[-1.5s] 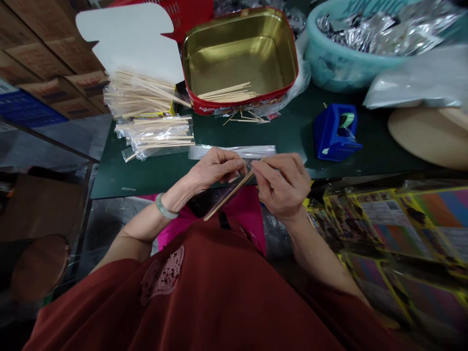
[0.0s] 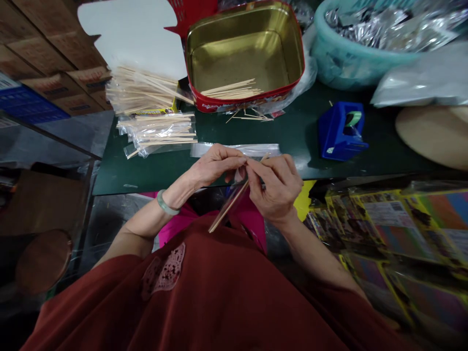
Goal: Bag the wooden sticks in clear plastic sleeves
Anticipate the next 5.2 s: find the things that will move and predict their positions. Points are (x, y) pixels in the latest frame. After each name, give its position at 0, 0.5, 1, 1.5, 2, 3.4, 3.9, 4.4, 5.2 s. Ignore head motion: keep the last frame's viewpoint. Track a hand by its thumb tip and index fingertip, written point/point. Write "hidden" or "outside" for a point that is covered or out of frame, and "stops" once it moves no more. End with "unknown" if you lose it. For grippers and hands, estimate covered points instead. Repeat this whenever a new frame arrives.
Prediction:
wooden sticks in a clear sleeve: (230, 204) (236, 210) (239, 189) (229, 193) (235, 183) (165, 141) stops
left hand: (255, 161)/(247, 174) (251, 153)/(240, 173) (252, 153)/(240, 173) (247, 145)/(233, 161) (247, 143)/(235, 160) (129, 115)/(124, 118) (207, 89)/(208, 88) unknown
right hand: (248, 167)/(239, 161) (237, 171)/(235, 159) (258, 165)/(243, 168) (257, 161)/(256, 175) (249, 158)/(250, 169) (273, 152)/(270, 152) (277, 156)/(274, 156) (278, 156)/(272, 156) (253, 91)/(259, 101)

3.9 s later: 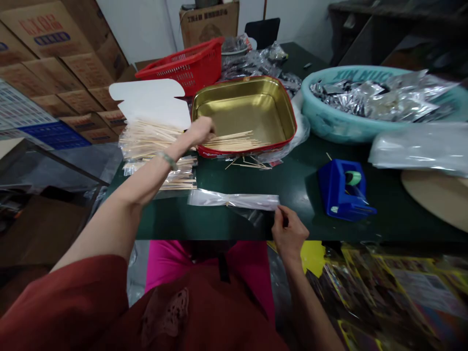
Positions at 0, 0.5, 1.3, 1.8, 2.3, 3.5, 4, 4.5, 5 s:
small bunch of wooden sticks: hidden hidden (261, 151) (278, 157) (290, 153) hidden (320, 189) (349, 195) (330, 192)
right hand: (277, 209)/(274, 206) (278, 210)/(272, 207) (247, 156)/(252, 164) (271, 153)/(274, 166) (278, 146)/(278, 155) unknown

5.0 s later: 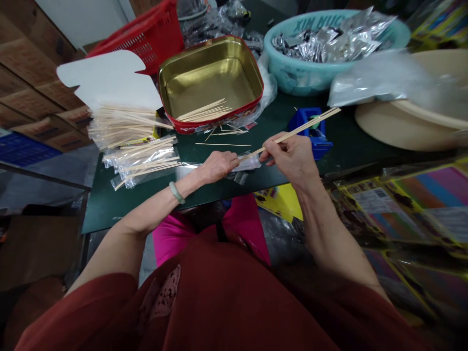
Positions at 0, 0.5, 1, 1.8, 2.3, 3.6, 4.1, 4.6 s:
small bunch of wooden sticks: (292, 133) (277, 148) (288, 150) (268, 153) (262, 156) (315, 136) (253, 148) (207, 202)
clear plastic sleeve: (245, 163) (233, 169) (237, 170) (232, 170) (228, 168) (237, 180) (218, 194) (209, 199)
left hand: (230, 164)/(234, 165) (227, 161)/(229, 164) (226, 172)/(234, 173) (227, 163)/(230, 167) (223, 177)/(221, 165) (234, 172)/(234, 162) (227, 191)/(226, 188) (223, 188)/(223, 178)
right hand: (261, 142)/(263, 149) (256, 154)/(255, 159) (267, 157)/(266, 159) (245, 157)/(242, 162) (242, 157)/(241, 160) (274, 149)/(277, 152) (273, 112)/(279, 96) (223, 166)/(230, 143)

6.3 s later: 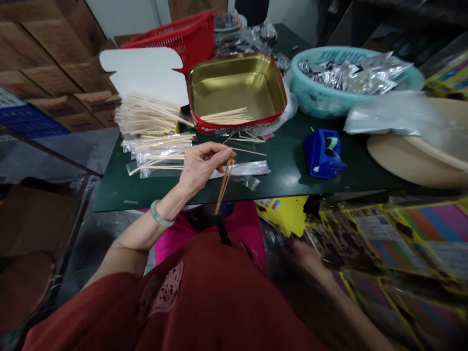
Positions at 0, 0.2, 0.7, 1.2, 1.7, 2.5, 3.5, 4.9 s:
small bunch of wooden sticks: (224, 186) (235, 195) (238, 214) (241, 218) (241, 213) (230, 219) (239, 199) (175, 167)
clear plastic sleeve: (224, 186) (235, 195) (237, 211) (240, 216) (240, 212) (228, 216) (238, 199) (176, 169)
left hand: (237, 149)/(231, 153) (250, 157)/(243, 162) (251, 177)/(244, 178) (250, 176)/(247, 177) (252, 198)/(246, 193) (246, 183)/(241, 190) (245, 177)/(238, 183) (220, 121)/(221, 119)
right hand: (285, 226)/(286, 228) (277, 199)/(270, 187) (249, 179)/(248, 172) (264, 185)/(245, 182) (265, 184)/(247, 180) (260, 184)/(242, 182) (248, 180)/(245, 176) (258, 158)/(256, 162)

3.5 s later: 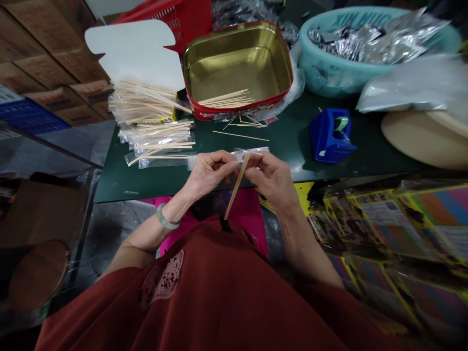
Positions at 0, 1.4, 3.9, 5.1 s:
small bunch of wooden sticks: (237, 186) (169, 158) stops
clear plastic sleeve: (235, 186) (169, 162) stops
small bunch of wooden sticks: hidden (231, 100) (297, 123) (283, 129)
left hand: (243, 163)/(236, 170) (220, 106)/(221, 104) (248, 157)/(253, 157) (244, 149)/(243, 155)
right hand: (246, 166)/(244, 163) (261, 145)/(258, 149) (277, 134)/(272, 136) (259, 140)/(257, 145)

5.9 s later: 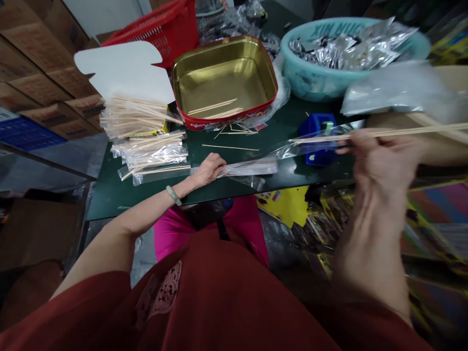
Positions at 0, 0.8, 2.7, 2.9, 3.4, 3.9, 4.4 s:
small bunch of wooden sticks: (380, 134) (278, 151) (217, 185) (229, 191) (226, 206) (220, 214) (217, 214)
clear plastic sleeve: (307, 144) (222, 204) (217, 185) (229, 191) (226, 205) (220, 214) (218, 214)
left hand: (224, 167)/(225, 168) (243, 190)/(241, 190) (224, 144)/(225, 152) (241, 150)/(239, 159) (243, 174)/(238, 172) (238, 173)/(238, 168) (242, 176)/(241, 172)
right hand: (347, 128)/(350, 138) (285, 128)/(300, 107) (285, 219)/(290, 221) (281, 194)/(271, 190) (245, 173)/(245, 173) (253, 181)/(233, 176) (246, 184)/(238, 178)

